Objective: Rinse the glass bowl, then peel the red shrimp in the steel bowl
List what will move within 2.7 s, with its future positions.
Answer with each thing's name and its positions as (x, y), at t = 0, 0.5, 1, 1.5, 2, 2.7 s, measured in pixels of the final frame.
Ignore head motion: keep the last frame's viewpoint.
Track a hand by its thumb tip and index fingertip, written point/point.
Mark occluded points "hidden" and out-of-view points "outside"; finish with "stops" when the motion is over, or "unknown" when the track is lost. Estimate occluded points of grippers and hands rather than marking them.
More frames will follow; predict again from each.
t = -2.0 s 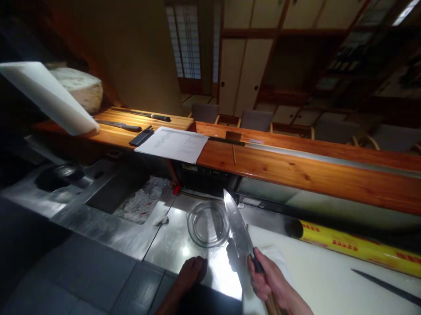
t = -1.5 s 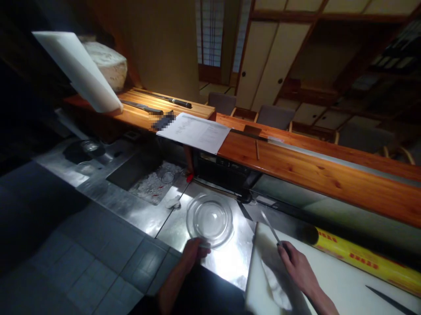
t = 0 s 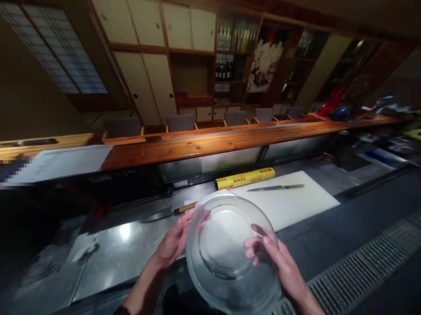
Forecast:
clear glass bowl: (232, 251) (216, 288) outside outside (23, 235) (49, 229)
left hand: (182, 218)/(204, 209) (181, 280)/(188, 249) outside outside outside/(1, 240) (60, 221)/(65, 214)
right hand: (265, 236)/(251, 227) (220, 275)/(220, 244) outside (21, 215)/(31, 210) (34, 216)/(44, 217) (42, 223)/(55, 219)

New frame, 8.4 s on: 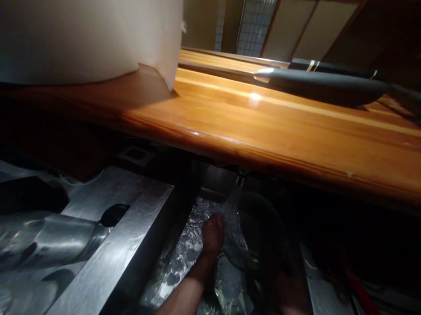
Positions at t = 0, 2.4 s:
clear glass bowl: (253, 231) (232, 228)
left hand: (221, 217)/(224, 223) (240, 267)/(250, 264)
right hand: (265, 250)/(272, 241) (249, 225)/(243, 230)

